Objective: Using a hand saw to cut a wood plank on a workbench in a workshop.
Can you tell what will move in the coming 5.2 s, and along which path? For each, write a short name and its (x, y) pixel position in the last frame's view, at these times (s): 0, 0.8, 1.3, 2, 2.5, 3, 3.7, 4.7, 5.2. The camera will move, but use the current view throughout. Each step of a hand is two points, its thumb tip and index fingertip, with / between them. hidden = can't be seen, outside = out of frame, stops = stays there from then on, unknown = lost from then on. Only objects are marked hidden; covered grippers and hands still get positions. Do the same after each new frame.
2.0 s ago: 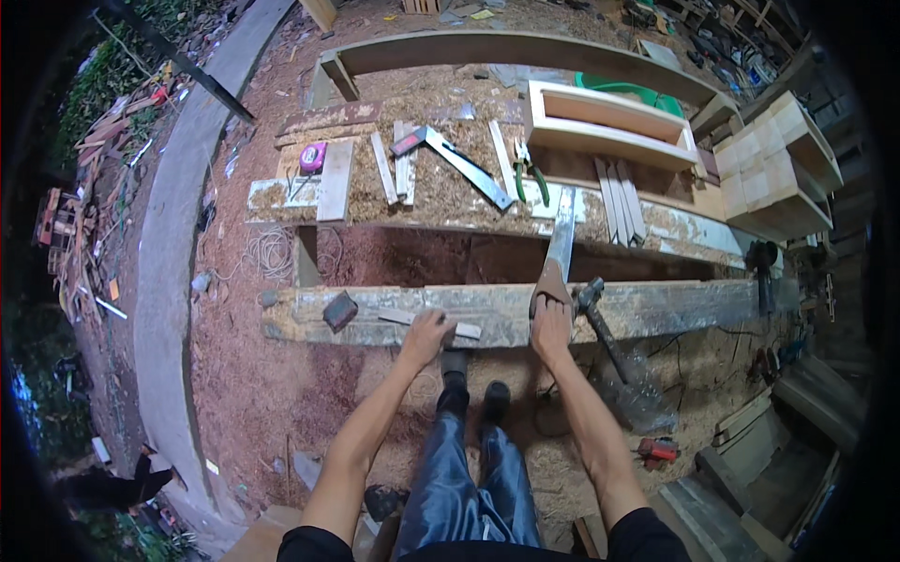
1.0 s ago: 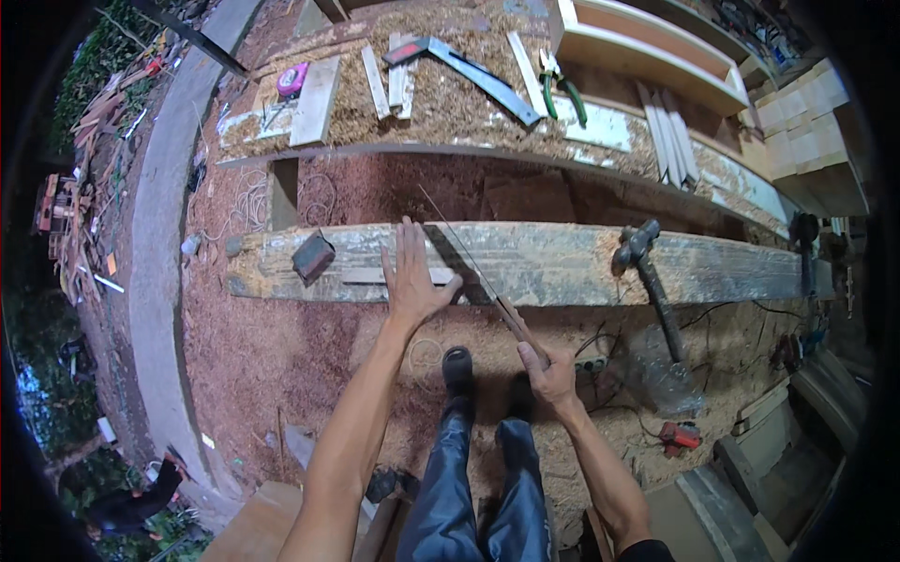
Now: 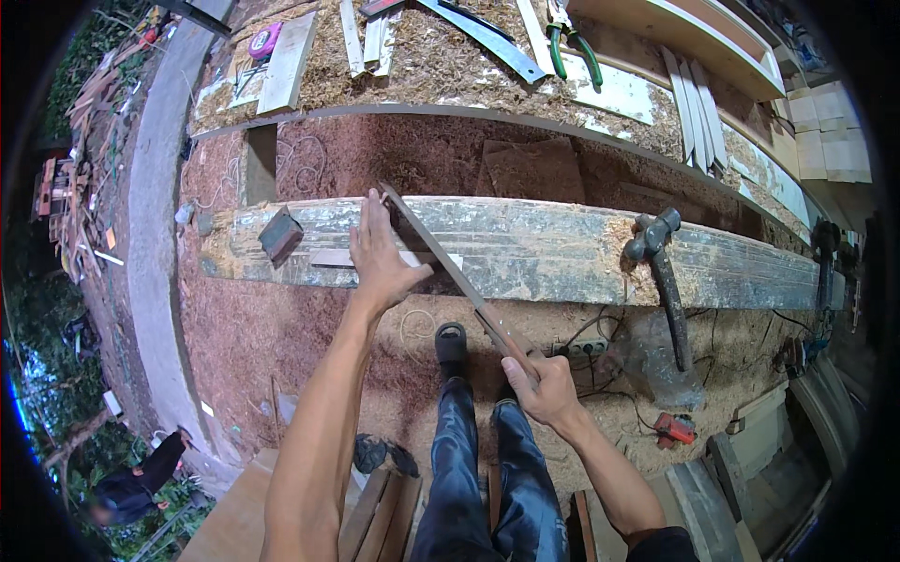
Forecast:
hand saw with wooden handle: (464, 285) (462, 279) (466, 286) (473, 273) (469, 266) (477, 263) (497, 283) (469, 301) (474, 304)
left hand: (432, 267)/(380, 197) (435, 267)/(385, 193) (437, 271)/(386, 196) (448, 263)/(395, 191) (446, 265)/(396, 195) (453, 258)/(394, 191) (426, 227)/(375, 193) (439, 270)/(375, 241) (436, 268)/(369, 244)
right hand: (505, 364)/(513, 371) (506, 359)/(517, 367) (512, 366)/(521, 370) (514, 342)/(531, 361) (513, 341)/(530, 361) (530, 335)/(541, 357) (545, 349)/(547, 385) (507, 374)/(520, 385) (510, 376)/(522, 394)

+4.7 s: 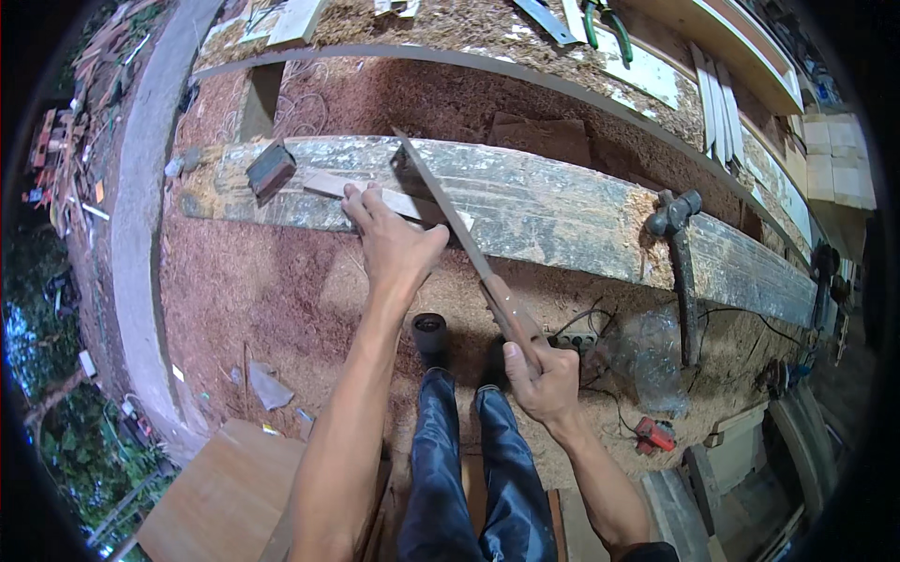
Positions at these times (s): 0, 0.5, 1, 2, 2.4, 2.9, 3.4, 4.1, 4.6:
hand saw with wooden handle: (474, 256) (475, 259) (486, 274) (491, 266) (481, 245) (499, 278) (486, 249) (455, 215) (453, 226)
thin pale wood strip: (390, 201) (385, 202) (389, 202) (370, 192) (367, 194) (368, 195) (367, 195) (384, 206) (381, 216)
left hand: (439, 226)/(372, 187) (435, 223)/(364, 190) (441, 223)/(365, 193) (439, 221)/(361, 189) (442, 222)/(375, 192) (442, 217)/(368, 186) (448, 222)/(378, 188) (371, 160)/(329, 164) (372, 179)/(346, 167)
right hand: (508, 347)/(518, 363) (512, 349)/(520, 373) (519, 360)/(525, 375) (519, 347)/(524, 370) (522, 336)/(534, 364) (526, 360)/(533, 380) (518, 329)/(526, 353) (492, 296)/(507, 322) (498, 328)/(505, 338)

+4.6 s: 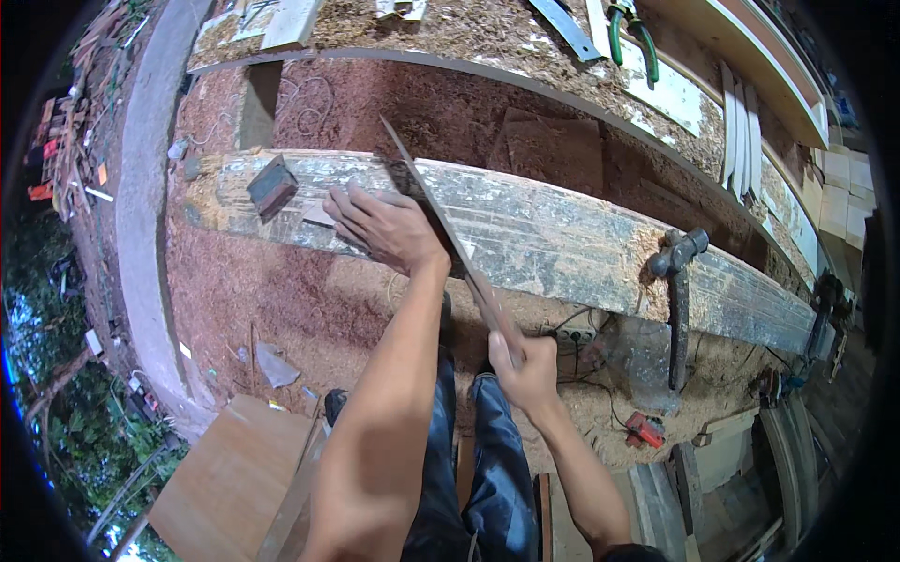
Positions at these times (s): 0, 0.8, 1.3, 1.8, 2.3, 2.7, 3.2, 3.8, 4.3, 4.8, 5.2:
hand saw with wooden handle: (456, 246) (490, 310) (485, 297) (467, 266) (454, 241) (454, 255) (464, 269) (482, 306) (484, 310) (496, 336) (494, 329)
left hand: (375, 196)/(348, 183) (385, 198)/(360, 179) (386, 198)/(366, 182) (386, 196)/(366, 184) (385, 196)/(368, 186) (383, 198)/(364, 186) (378, 197)/(359, 187) (380, 199)/(357, 187) (382, 198)/(345, 181) (386, 196)/(340, 175) (385, 195)/(336, 175)
right hand: (494, 350)/(500, 357) (518, 400)/(518, 399) (507, 387)/(509, 384) (494, 363)/(500, 369) (483, 343)/(488, 347) (489, 359)/(493, 360) (502, 360)/(507, 369) (515, 396)/(515, 392) (513, 392)/(511, 389) (516, 410)/(515, 390) (514, 402)/(513, 403)

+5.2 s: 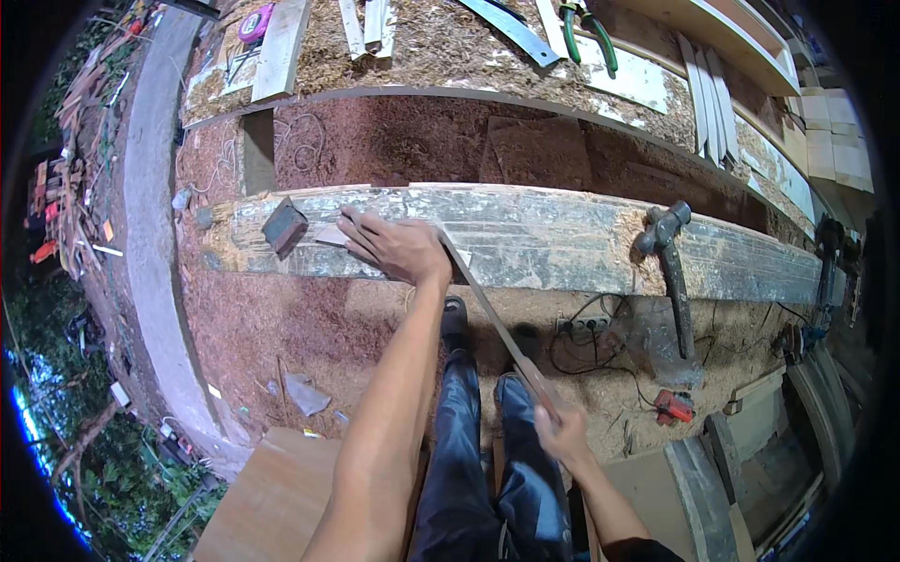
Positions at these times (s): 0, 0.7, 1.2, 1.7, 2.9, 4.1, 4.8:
hand saw with wooden handle: (499, 327) (440, 254) (459, 286) (496, 328) (493, 318) (493, 286) (526, 260)
thin pale wood strip: (392, 246) (383, 248) (380, 251) (394, 245) (392, 244) (386, 239) (425, 229)
left hand: (384, 222)/(337, 211) (375, 224)/(333, 211) (374, 227)/(331, 211) (385, 221)/(340, 208) (387, 223)/(343, 207) (389, 216)/(344, 200) (420, 242)/(416, 206)
right hand: (527, 391)/(527, 392) (486, 342)/(493, 351) (502, 376)/(504, 375) (520, 396)/(523, 405) (515, 387)/(516, 391) (536, 361)/(538, 379) (541, 354)/(538, 371)

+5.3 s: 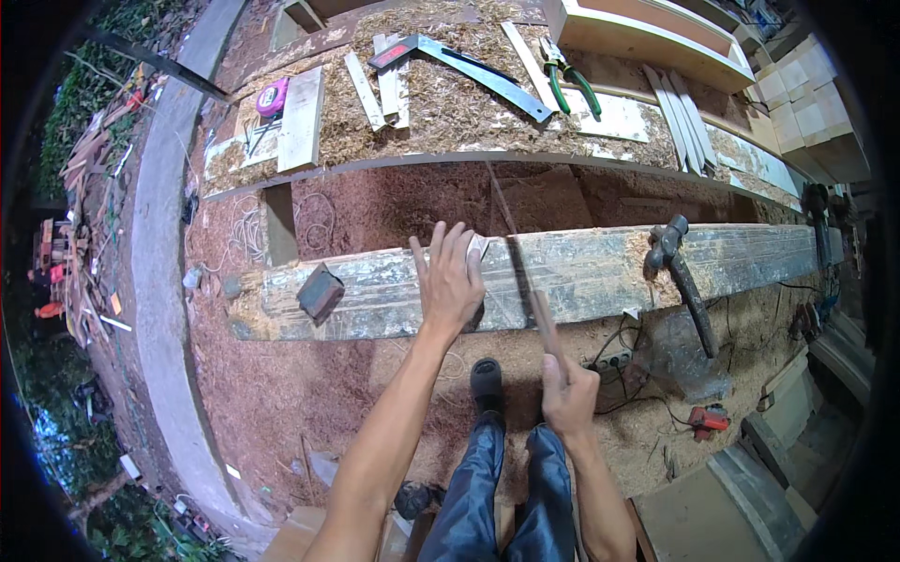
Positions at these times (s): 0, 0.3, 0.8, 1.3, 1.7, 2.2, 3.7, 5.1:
hand saw with wooden handle: (529, 281) (493, 266) (481, 270) (479, 281) (476, 273) (484, 287) (486, 283) (500, 309)
left hand: (473, 252)/(467, 233) (469, 249)/(461, 240) (468, 261)/(458, 250) stops
right hand: (546, 355)/(548, 368) (521, 340)/(529, 359) (513, 356)/(519, 378) (521, 362)/(527, 387) (514, 355)/(519, 378) (519, 363)/(522, 384) (517, 358)/(521, 375) (531, 382)/(534, 396)

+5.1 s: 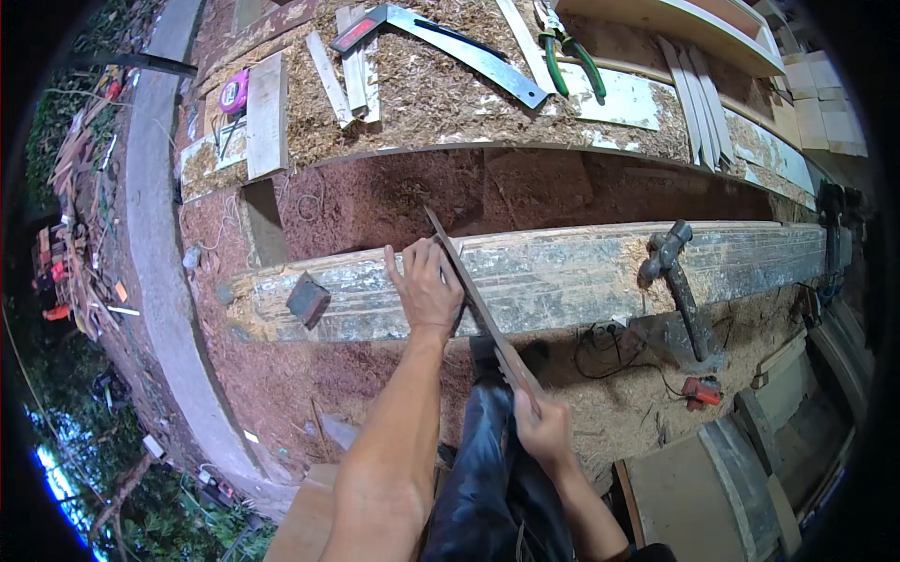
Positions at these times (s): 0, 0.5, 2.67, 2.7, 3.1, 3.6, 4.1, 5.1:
hand saw with wooden handle: (482, 312) (461, 273) (472, 309) (472, 310) (461, 290) (451, 270) (450, 271) (465, 305)
left hand: (444, 259)/(441, 252) (442, 261)/(439, 250) (426, 248)/(418, 239) (430, 249)/(423, 241) (449, 266)/(439, 249) stops
right hand: (510, 387)/(514, 396) (495, 360)/(499, 370) (497, 408)/(503, 407) (494, 408)/(500, 408) (484, 378)/(493, 388) (480, 369)/(490, 391) (478, 355)/(484, 373) (490, 397)/(500, 415)

